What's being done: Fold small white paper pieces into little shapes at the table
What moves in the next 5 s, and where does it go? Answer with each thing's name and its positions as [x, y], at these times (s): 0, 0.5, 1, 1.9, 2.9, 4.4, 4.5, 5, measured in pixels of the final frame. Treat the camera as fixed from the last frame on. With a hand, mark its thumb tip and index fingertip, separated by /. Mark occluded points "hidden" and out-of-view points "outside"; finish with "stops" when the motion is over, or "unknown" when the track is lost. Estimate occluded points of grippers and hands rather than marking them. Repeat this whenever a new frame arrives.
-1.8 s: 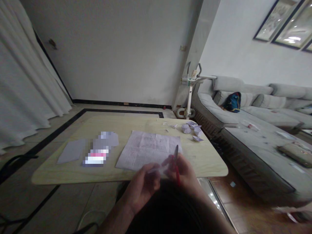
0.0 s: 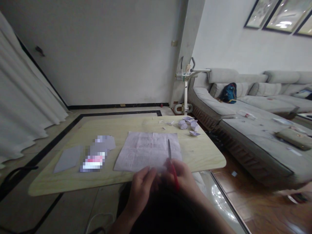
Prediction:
red-handled scissors: [172, 165] [167, 173] [174, 165] [177, 152] [170, 165] [174, 165] stops
small white folded paper piece: [159, 170] [158, 167] [162, 171] [151, 170] [157, 168] [162, 175] stops
left hand: [157, 166]/[157, 180] [154, 165]/[157, 162] [156, 171]/[160, 162] [152, 162]/[150, 160] [158, 167]/[157, 174] [165, 172]/[166, 182] [166, 172]/[165, 183] [167, 173]/[169, 182]
right hand: [162, 173]/[167, 173] [162, 177]/[166, 177] [164, 170]/[171, 175] [169, 155]/[174, 158] [160, 172]/[165, 172] [162, 168]/[169, 174] [162, 169]/[169, 175] [162, 170]/[169, 174]

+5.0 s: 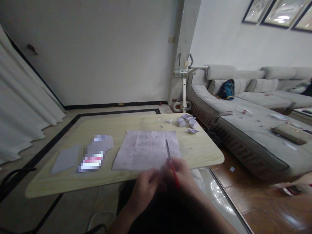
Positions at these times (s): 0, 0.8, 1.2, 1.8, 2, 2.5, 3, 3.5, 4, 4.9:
red-handled scissors: [171, 164] [175, 162] [173, 164] [184, 163] [175, 166] [173, 175] [169, 179] [168, 180] [168, 176] [166, 147]
small white folded paper piece: [160, 172] [160, 169] [159, 175] [161, 166] [157, 166] [155, 166] [154, 167] [154, 166] [155, 163] [154, 136]
left hand: [166, 171]/[168, 180] [159, 171]/[158, 177] [166, 175]/[165, 183] [156, 165]/[160, 171] [152, 162]/[155, 168] [153, 163]/[153, 167] [153, 163]/[154, 165] [154, 163]/[154, 165] [156, 158]/[156, 160] [157, 134]/[157, 137]
right hand: [160, 168]/[168, 172] [166, 169]/[165, 167] [161, 173]/[169, 175] [172, 167]/[173, 169] [167, 172]/[170, 175] [163, 185]/[168, 181] [161, 189]/[165, 187] [159, 186]/[164, 188] [161, 176]/[166, 183] [158, 146]/[164, 155]

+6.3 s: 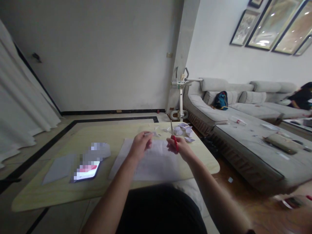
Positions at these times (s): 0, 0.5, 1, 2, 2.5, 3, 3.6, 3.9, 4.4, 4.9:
red-handled scissors: [174, 137] [174, 158] [175, 164] [173, 167] [177, 152] [177, 150] [177, 154] stops
small white folded paper piece: [150, 135] [157, 162] [157, 169] [158, 173] [150, 166] [150, 166] [160, 170] [162, 173] [163, 175] [164, 173]
left hand: [154, 133]/[153, 135] [161, 159]/[160, 161] [157, 162]/[154, 173] [155, 164]/[155, 175] [152, 164]/[155, 172] [155, 165]/[154, 169] [159, 168]/[161, 176] [162, 172]/[164, 181] [163, 180]/[164, 169] [166, 184]/[169, 168]
right hand: [165, 138]/[168, 145] [162, 161]/[166, 166] [160, 166]/[165, 174] [163, 169]/[167, 173] [178, 154]/[180, 157] [179, 152]/[181, 152] [164, 166]/[162, 165] [163, 169]/[164, 173] [163, 170]/[166, 177] [162, 176]/[167, 179]

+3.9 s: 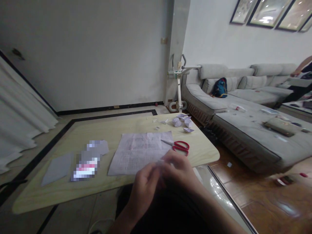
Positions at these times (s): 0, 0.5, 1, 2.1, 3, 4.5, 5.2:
small white folded paper piece: [160, 166] [162, 168] [163, 165] [161, 169] [165, 174] [161, 170] [161, 172]
left hand: [161, 165]/[164, 174] [162, 173]/[163, 162] [166, 176]/[168, 161] [157, 163]/[160, 174] [163, 171]/[166, 182] [154, 164]/[155, 176] [157, 164]/[158, 169]
right hand: [161, 162]/[163, 166] [162, 163]/[165, 169] [161, 169]/[167, 172] [163, 164]/[167, 172] [166, 163]/[168, 171] [166, 165]/[164, 166] [166, 164]/[163, 165]

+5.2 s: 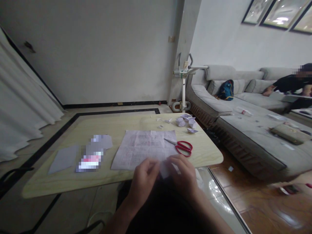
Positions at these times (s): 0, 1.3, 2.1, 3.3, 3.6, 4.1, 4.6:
left hand: [161, 162]/[162, 167] [159, 166]/[163, 167] [158, 162]/[161, 159] [170, 169]/[169, 171] [169, 171]/[169, 169] [167, 167]/[170, 167] [167, 167]/[171, 171]
right hand: [169, 162]/[167, 164] [168, 166]/[167, 169] [166, 172]/[160, 166] [167, 164]/[170, 171] [167, 164]/[169, 170] [168, 163]/[169, 170] [166, 165]/[168, 172]

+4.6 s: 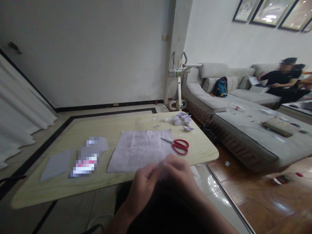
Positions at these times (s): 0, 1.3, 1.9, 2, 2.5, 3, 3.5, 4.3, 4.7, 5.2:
left hand: [163, 166]/[167, 171] [163, 168]/[167, 171] [162, 169]/[166, 174] [163, 169]/[167, 174] [163, 168]/[166, 170] [161, 168]/[162, 178] [160, 167]/[162, 177] [160, 167]/[161, 177] [158, 167]/[160, 176] [158, 168]/[158, 179]
right hand: [162, 164]/[164, 172] [163, 164]/[164, 171] [163, 165]/[166, 173] [164, 165]/[167, 173] [164, 164]/[167, 170] [165, 163]/[170, 170] [164, 165]/[168, 170] [165, 163]/[170, 171] [162, 164]/[169, 173] [164, 164]/[169, 174]

